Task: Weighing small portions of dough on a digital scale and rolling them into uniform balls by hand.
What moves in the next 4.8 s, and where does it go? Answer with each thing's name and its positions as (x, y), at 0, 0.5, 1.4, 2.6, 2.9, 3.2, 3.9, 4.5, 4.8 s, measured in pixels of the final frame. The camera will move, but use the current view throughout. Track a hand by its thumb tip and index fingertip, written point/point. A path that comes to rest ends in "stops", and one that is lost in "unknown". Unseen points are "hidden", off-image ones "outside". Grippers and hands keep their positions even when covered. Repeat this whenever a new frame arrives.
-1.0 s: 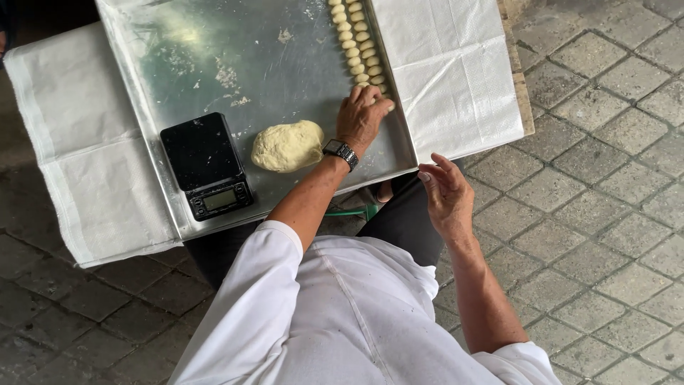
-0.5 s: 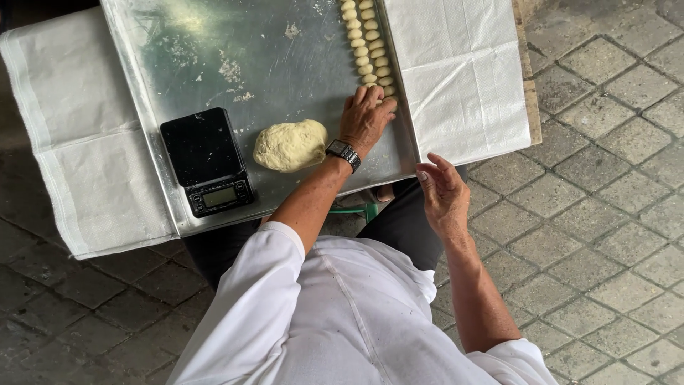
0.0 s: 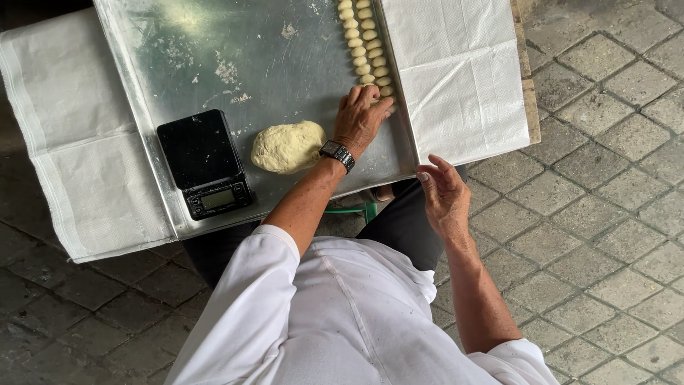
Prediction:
small irregular dough piece: hidden (325, 171) (325, 171) (330, 162) (331, 160) (329, 164) (349, 160) hidden hidden
left hand: (388, 114)/(387, 106) (344, 123)/(347, 115) (263, 187)/(263, 178) (308, 165)/(317, 149) (309, 164)/(316, 148) (309, 164)/(317, 148) (310, 167)/(316, 148) (287, 191)/(287, 175) (288, 194)/(288, 177)
right hand: (424, 173)/(431, 154) (423, 167)/(429, 151) (368, 145)/(383, 108) (316, 161)/(325, 165) (333, 166)/(336, 163) (332, 170)/(329, 160) (350, 159)/(346, 155) (379, 149)/(390, 108) (379, 151)/(383, 111)

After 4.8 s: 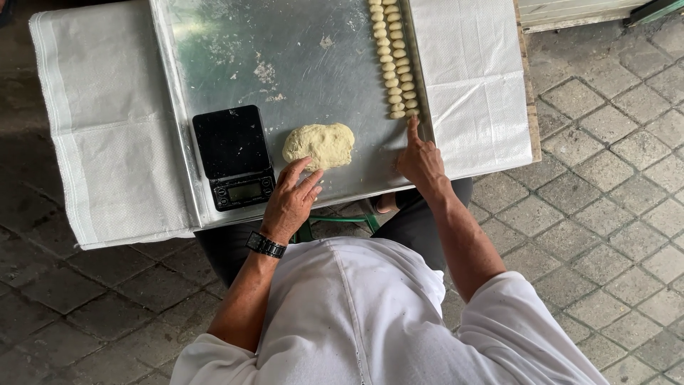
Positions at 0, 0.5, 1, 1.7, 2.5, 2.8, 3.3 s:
small irregular dough piece: hidden hidden hidden hidden (217, 212) (190, 218) (209, 180)
left hand: (321, 187)/(322, 171) (313, 189)/(315, 173) (311, 194)/(313, 178) (331, 209)/(334, 196) (243, 206)/(237, 188) (214, 207)/(212, 196) (236, 169)/(228, 158)
right hand: (405, 155)/(411, 119) (407, 164)/(412, 124) (406, 164)/(410, 131) (360, 167)/(362, 161) (280, 217)/(271, 192) (273, 223)/(265, 193) (333, 193)/(340, 195)

